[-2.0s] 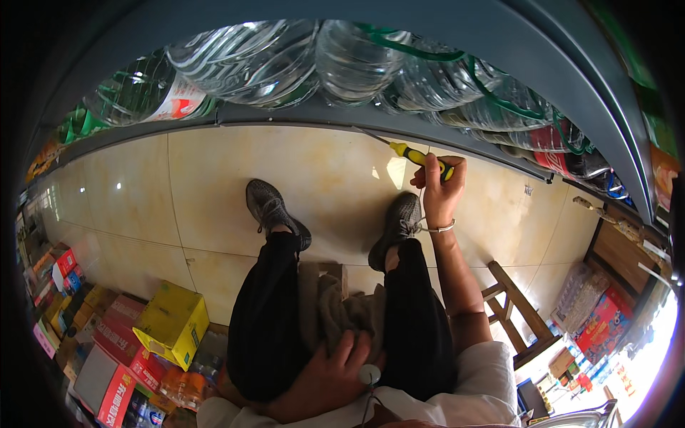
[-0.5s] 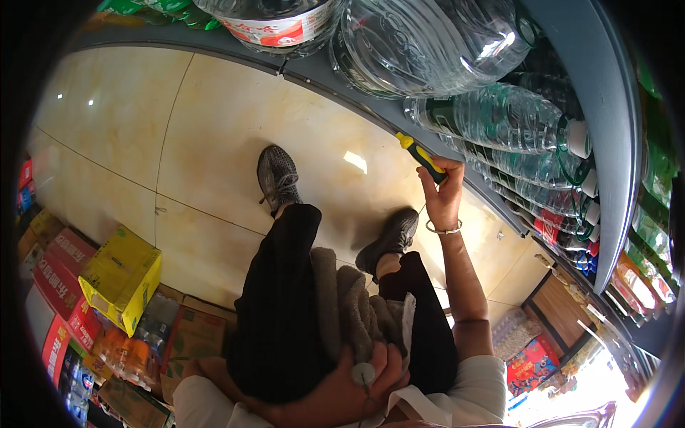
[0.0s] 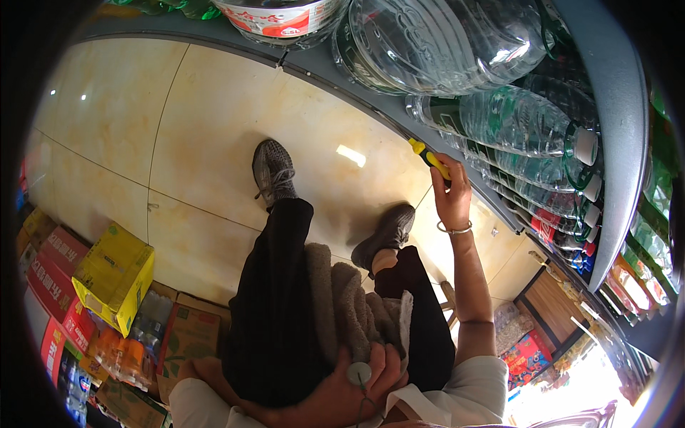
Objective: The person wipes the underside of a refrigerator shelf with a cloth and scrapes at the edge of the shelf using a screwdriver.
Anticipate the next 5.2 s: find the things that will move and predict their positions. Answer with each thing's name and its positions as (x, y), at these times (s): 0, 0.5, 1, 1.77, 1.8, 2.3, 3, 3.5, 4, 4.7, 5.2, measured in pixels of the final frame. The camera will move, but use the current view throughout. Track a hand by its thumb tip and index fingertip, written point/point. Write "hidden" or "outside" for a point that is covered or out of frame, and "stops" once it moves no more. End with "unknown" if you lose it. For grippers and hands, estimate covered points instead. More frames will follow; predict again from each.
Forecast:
yellow and dark green screwdriver: (421, 149) (339, 91) (369, 123) (461, 190) (463, 191) (457, 175) (341, 91) (365, 116) (357, 102) (343, 96) (344, 97)
right hand: (434, 171)/(439, 158) (361, 115)/(357, 98) (388, 141)/(383, 125) (469, 213)/(475, 200) (471, 213)/(477, 200) (471, 192)/(473, 179) (356, 108)/(360, 96) (380, 136)/(384, 118) (373, 120)/(378, 106) (356, 117)/(361, 99) (356, 119)/(361, 101)

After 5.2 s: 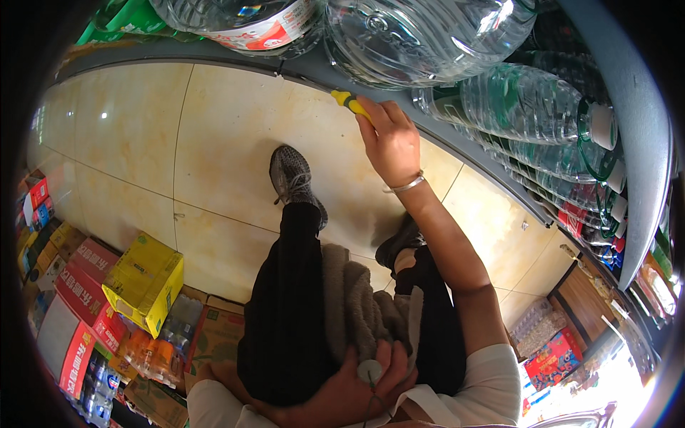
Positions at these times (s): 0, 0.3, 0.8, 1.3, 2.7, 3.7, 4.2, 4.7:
yellow and dark green screwdriver: (344, 98) (322, 136) (398, 122) (356, 102) (398, 125) (342, 106) (352, 112) (387, 113)
right hand: (359, 119)/(361, 100) (356, 152)/(353, 131) (421, 143)/(423, 125) (374, 122)/(377, 107) (417, 145)/(419, 127) (362, 127)/(359, 108) (376, 135)/(373, 116) (406, 137)/(407, 117)

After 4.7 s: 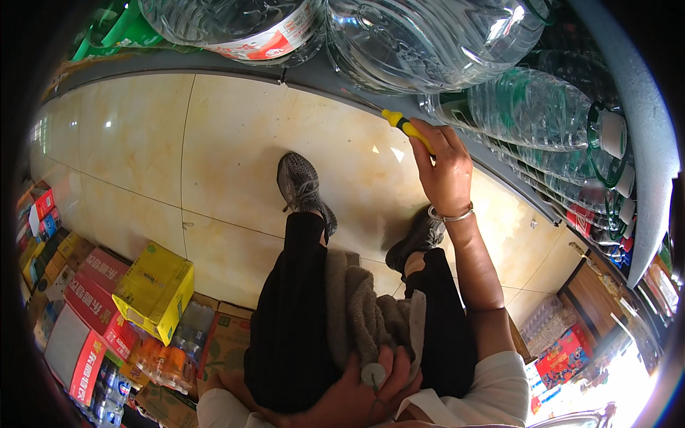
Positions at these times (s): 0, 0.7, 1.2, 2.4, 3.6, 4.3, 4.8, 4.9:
yellow and dark green screwdriver: (395, 119) (339, 98) (387, 170) (443, 325) (500, 371) (528, 261) (549, 218) (541, 212)
gray-beige cleaning cloth: (370, 309) (372, 309) (374, 316) (462, 225) (475, 278) (529, 259) (519, 222) (510, 217)
left hand: (390, 389)/(416, 371) (394, 390)/(414, 370) (386, 395)/(407, 374) (456, 208)/(477, 187) (489, 276)/(495, 250) (528, 273)/(538, 258) (526, 210)/(531, 200) (523, 202)/(522, 191)
right hand: (415, 142)/(416, 122) (358, 115)/(359, 99) (411, 188)/(411, 171) (437, 345)/(443, 334) (484, 379)/(504, 366) (520, 269)/(519, 260) (542, 216)/(542, 216) (535, 213)/(537, 214)

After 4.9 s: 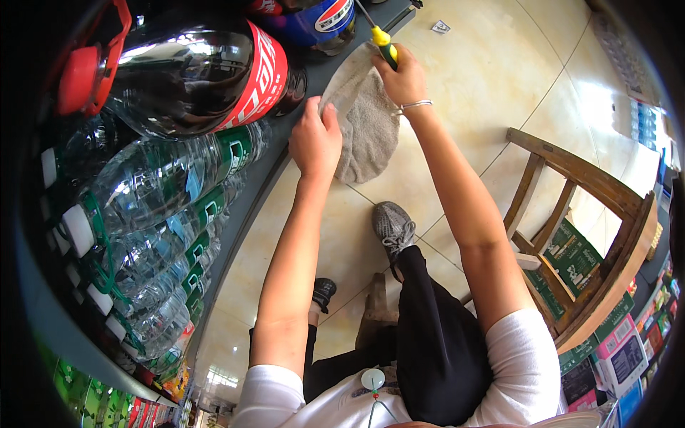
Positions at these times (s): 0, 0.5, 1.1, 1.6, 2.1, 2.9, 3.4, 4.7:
yellow and dark green screwdriver: (381, 39) (397, 161) (399, 105) (421, 28) hidden hidden (240, 229) (280, 234)
gray-beige cleaning cloth: (364, 118) (360, 126) (369, 113) (372, 98) (361, 116) (308, 217) (242, 278) (235, 345)
left hand: (332, 103)/(320, 98) (336, 95)/(331, 90) (347, 110)/(343, 87) (364, 141)/(362, 122) (322, 321)/(323, 311) (346, 388)/(341, 369) (349, 401)/(334, 388) (327, 386)/(311, 379)
right hand: (377, 56)/(387, 45) (404, 181)/(409, 159) (405, 126)/(412, 104) (439, 34)/(436, 27) outside (309, 123)/(316, 119) (245, 231)/(242, 220) (296, 247)/(289, 225)

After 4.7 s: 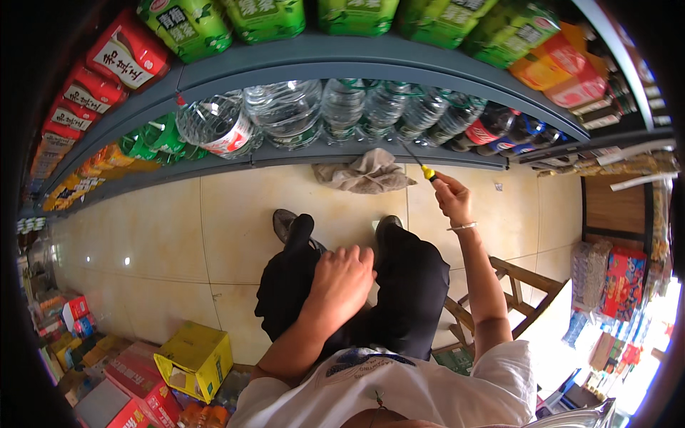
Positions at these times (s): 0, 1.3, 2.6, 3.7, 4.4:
yellow and dark green screwdriver: (428, 172) (454, 225) (529, 182) (547, 192) (542, 184)
gray-beige cleaning cloth: (365, 174) (363, 184) (461, 139) (532, 163) (404, 165)
left hand: (369, 273)/(361, 258) (360, 191)/(359, 185) (457, 152)/(474, 156) (534, 153)/(549, 163) (382, 167)/(399, 163)
right hand: (433, 182)/(432, 175) (455, 260)/(467, 231) (516, 210)/(526, 196) (535, 215)/(543, 205) (531, 208)/(538, 198)

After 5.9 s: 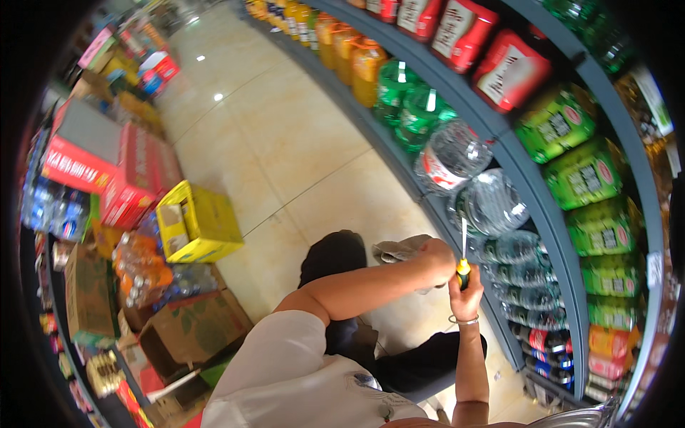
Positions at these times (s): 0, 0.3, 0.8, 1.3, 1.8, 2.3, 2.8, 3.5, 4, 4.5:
yellow and dark green screwdriver: (463, 266) (497, 265) (480, 247) (424, 155) (397, 132) (376, 120) (401, 142) (409, 153) (410, 162) (400, 166)
gray-beige cleaning cloth: (407, 254) (444, 297) (446, 272) (416, 194) (398, 184) (501, 139) (557, 281) (503, 148) (571, 335) (538, 398)
left hand: (431, 277)/(433, 273) (467, 297)/(478, 280) (486, 240)/(492, 240) (417, 144)/(425, 150) (389, 119)/(401, 125) (374, 111)/(384, 120) (404, 131)/(411, 143) (411, 145)/(416, 155) (411, 152)/(413, 163) (404, 155)/(406, 164)
right hand: (454, 273)/(461, 266) (489, 279)/(494, 269) (475, 262)/(488, 248) (443, 194)/(459, 167) (383, 210)/(412, 167) (493, 174)/(525, 143) (557, 274)/(567, 278) (511, 181)/(522, 153) (567, 352)/(586, 337) (549, 398)/(557, 387)

